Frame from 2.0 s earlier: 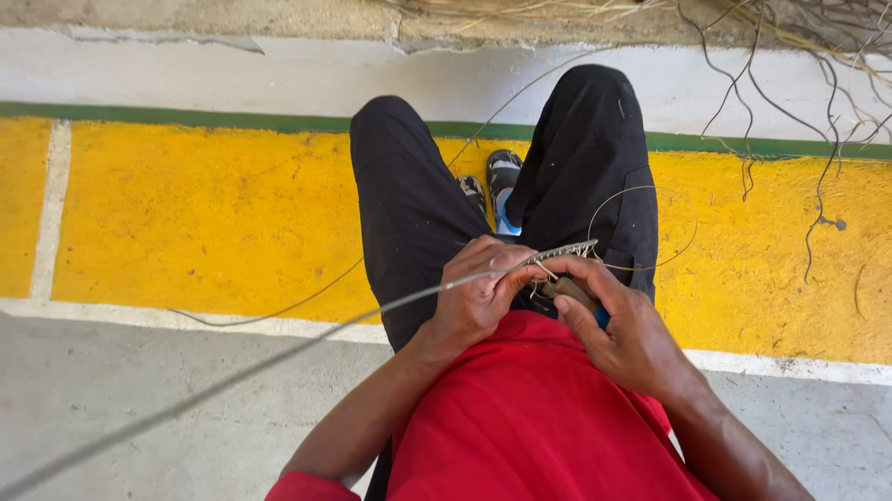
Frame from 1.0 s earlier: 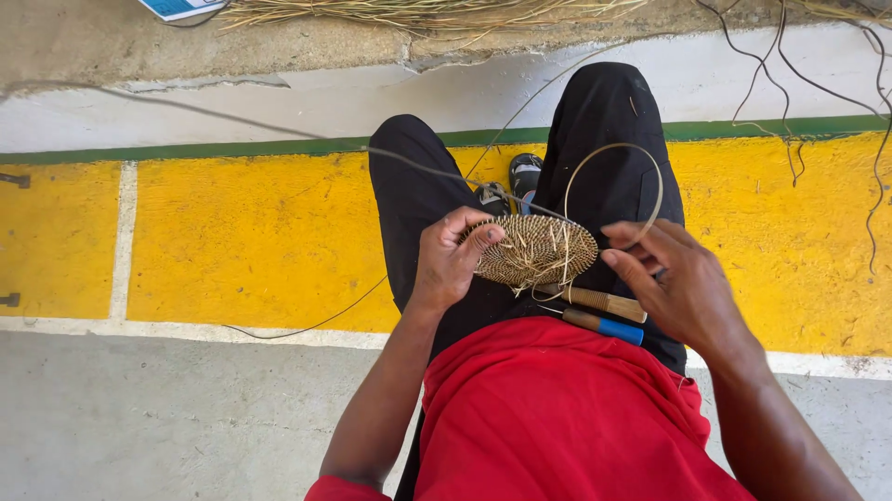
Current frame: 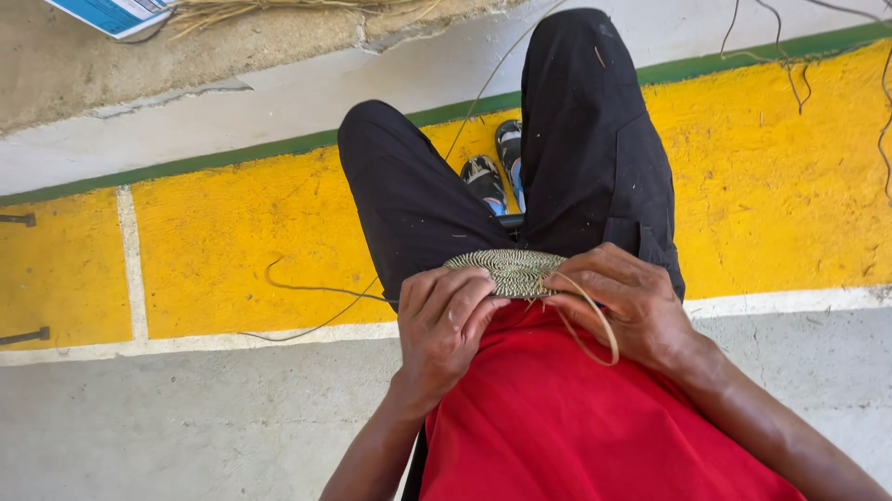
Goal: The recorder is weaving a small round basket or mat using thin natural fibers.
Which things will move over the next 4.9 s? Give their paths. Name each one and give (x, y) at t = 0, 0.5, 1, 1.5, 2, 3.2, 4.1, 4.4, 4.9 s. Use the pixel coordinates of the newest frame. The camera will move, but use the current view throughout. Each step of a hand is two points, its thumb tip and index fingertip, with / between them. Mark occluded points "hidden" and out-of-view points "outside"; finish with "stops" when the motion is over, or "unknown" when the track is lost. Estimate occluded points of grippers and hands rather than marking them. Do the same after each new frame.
small oval woven fiber mat: (509, 274) (528, 278) (535, 250) (540, 248) (543, 246) (541, 244) (540, 280) (535, 279) (540, 257)
thin pale weaving fiber strand: (599, 313) (586, 230) (637, 231) (652, 180) (604, 127) (603, 143) (588, 331) (566, 309) (559, 223)
left hand: (505, 298)/(491, 280) (508, 277)/(514, 262) (517, 227)/(523, 216) (528, 214)/(533, 208) (552, 231)/(538, 212) (553, 232)/(537, 209) (524, 277)/(523, 267) (518, 279)/(523, 275) (522, 237)/(530, 226)
right hand: (554, 309)/(552, 279) (561, 287)/(556, 270) (559, 213)/(554, 213) (868, 141)/(825, 151) (583, 239)/(592, 232) (569, 238)/(575, 240) (559, 239)/(554, 227) (540, 253)/(537, 250) (542, 198)/(528, 197)

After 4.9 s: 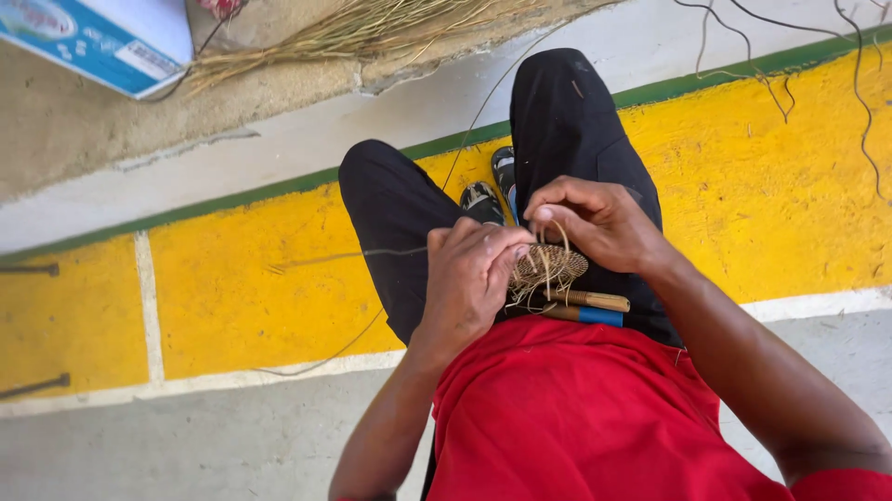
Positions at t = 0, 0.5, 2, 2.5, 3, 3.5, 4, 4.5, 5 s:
small oval woven fiber mat: (542, 267) (547, 270) (525, 268) (524, 268) (529, 267) (526, 266) (542, 264) (535, 273) (521, 267)
thin pale weaving fiber strand: (560, 234) (534, 209) (565, 200) (562, 200) (551, 289) (519, 211) (501, 163) (513, 165) (551, 191)
left hand: (523, 249)/(530, 238) (530, 254)/(532, 245) (506, 246)/(525, 224) (505, 246)/(520, 224) (508, 247)/(524, 234) (502, 245)/(517, 232) (518, 244)/(531, 233) (510, 245)/(506, 224) (498, 244)/(513, 229)
right hand: (541, 211)/(528, 211) (499, 56)/(494, 67) (541, 261)/(544, 250) (539, 258)/(541, 247) (524, 230)/(514, 222) (537, 194)/(517, 176) (474, 49)/(504, 91) outside/(509, 19) (546, 255)/(549, 246)

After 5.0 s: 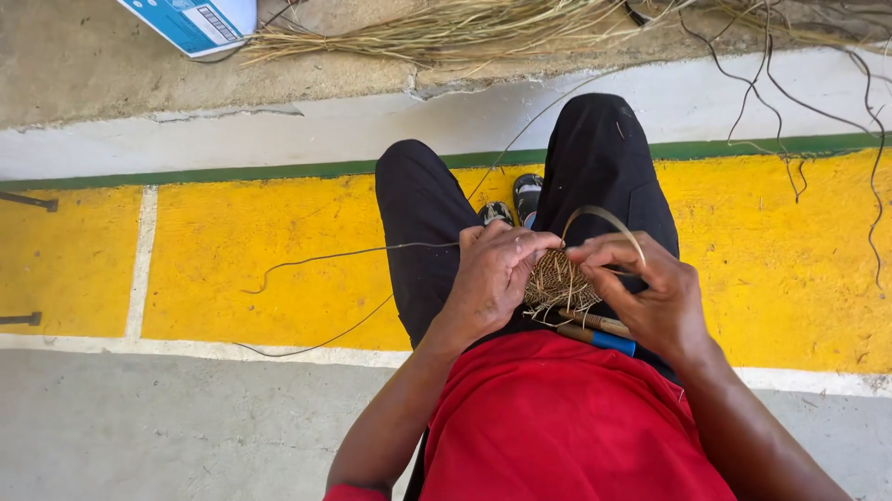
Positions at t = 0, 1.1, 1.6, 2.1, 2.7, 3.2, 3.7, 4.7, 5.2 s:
thin pale weaving fiber strand: (602, 212) (572, 288) (564, 219) (555, 189) (587, 150) (597, 197) (601, 196) (579, 201) (549, 209)
right hand: (584, 272)/(591, 263) (563, 245)/(547, 233) (581, 207)/(569, 188) (554, 104)/(578, 141) (610, 272)/(607, 233) (570, 266)/(572, 252) (574, 257)/(578, 246) (602, 153)/(597, 144) (545, 141)/(577, 170)

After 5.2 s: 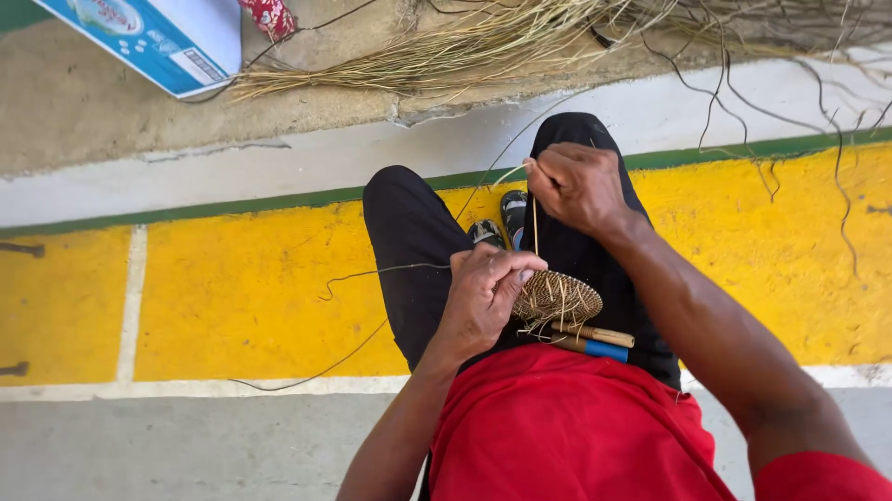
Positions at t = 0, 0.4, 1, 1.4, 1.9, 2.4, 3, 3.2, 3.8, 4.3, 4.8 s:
small oval woven fiber mat: (555, 298) (563, 287) (539, 312) (535, 310) (528, 307) (554, 287) (559, 284) (555, 285) (547, 288) (544, 289) (554, 292)
thin pale weaving fiber strand: (535, 223) (537, 205) (579, 290) (588, 262) (588, 220) (576, 183) (600, 221) (581, 179) (586, 216) (583, 228) (571, 291)
left hand: (531, 271)/(541, 264) (530, 270)/(541, 252) (484, 337)/(476, 324) (492, 330)/(486, 325) (501, 311)/(497, 297) (532, 261)/(535, 253) (527, 260)/(555, 239) (526, 259)/(551, 242) (528, 257)/(549, 244) (527, 260)/(549, 244) (530, 264)/(555, 254)
right hand: (527, 158)/(559, 184) (544, 194)/(558, 204) (565, 341)/(555, 326) (571, 337)/(550, 319) (567, 316)/(543, 302) (556, 235)/(550, 246) (651, 237)/(629, 226) (585, 259)/(605, 229) (565, 261)/(570, 255) (559, 268)/(560, 260) (558, 250)/(553, 245)

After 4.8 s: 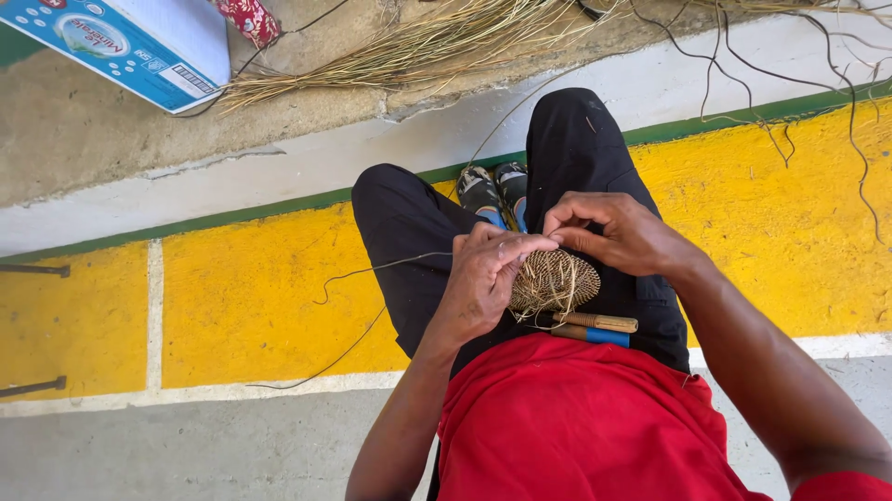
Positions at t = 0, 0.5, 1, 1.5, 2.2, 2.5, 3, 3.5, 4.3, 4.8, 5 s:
thin pale weaving fiber strand: (571, 278) (571, 297) (534, 188) (556, 196) (560, 206) (553, 251) (559, 180) (539, 197) (553, 220) (555, 214) (557, 223)
left hand: (526, 254)/(551, 243) (524, 258)/(549, 242) (538, 249)/(544, 248) (528, 246)/(542, 236) (522, 249)/(538, 238) (523, 251)/(541, 243) (533, 254)/(548, 245) (531, 250)/(546, 243) (512, 255)/(533, 235) stops
right hand: (556, 237)/(551, 233) (553, 240)/(537, 228) (537, 183)/(570, 201) (575, 261)/(586, 236) (554, 251)/(558, 240) (559, 276)/(549, 256) (581, 124)/(579, 123) (533, 163)/(565, 186) (553, 271)/(548, 258) (549, 250)/(550, 238) (547, 255)/(544, 241)

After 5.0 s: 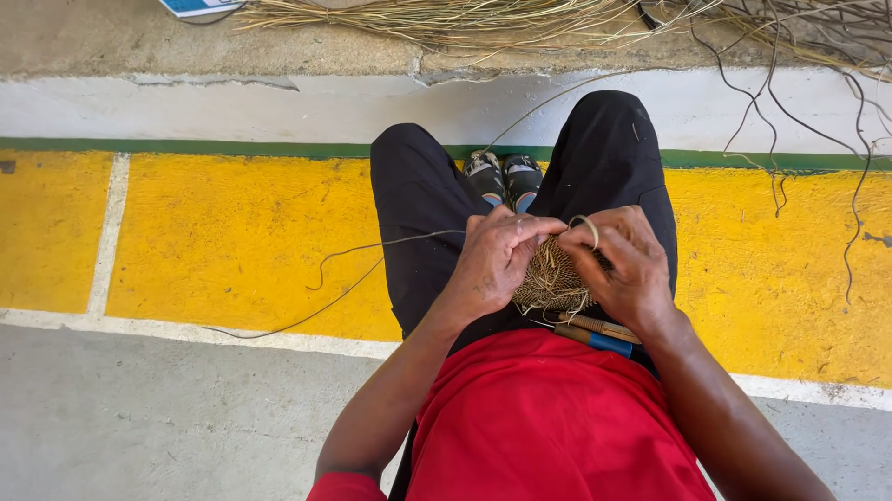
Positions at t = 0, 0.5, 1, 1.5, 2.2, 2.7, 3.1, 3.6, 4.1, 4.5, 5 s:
small oval woven fiber mat: (555, 274) (550, 280) (565, 280) (566, 283) (562, 286) (565, 281) (560, 279) (567, 280) (560, 282) (563, 284) (567, 287)
thin pale weaving fiber strand: (585, 220) (584, 240) (582, 273) (561, 255) (589, 185) (553, 206) (577, 225) (603, 225) (592, 225) (581, 261) (557, 258)
left hand: (535, 239)/(560, 225) (538, 242)/(560, 230) (543, 246)/(565, 238) (545, 247)/(564, 240) (543, 249)/(561, 244) (548, 244)/(552, 241) (545, 239)/(554, 232) (552, 249)/(571, 238) (552, 250)/(568, 239) (553, 254)/(567, 246) (549, 260)/(570, 251)
right hand: (566, 249)/(569, 235) (560, 253)/(564, 239) (585, 230)/(575, 216) (563, 241)/(551, 231) (627, 127)/(628, 134) (557, 186)/(589, 207) (616, 212)/(608, 215) (590, 265)/(601, 252) (579, 263)/(586, 250) (583, 279)/(574, 259) (559, 252)/(549, 249)

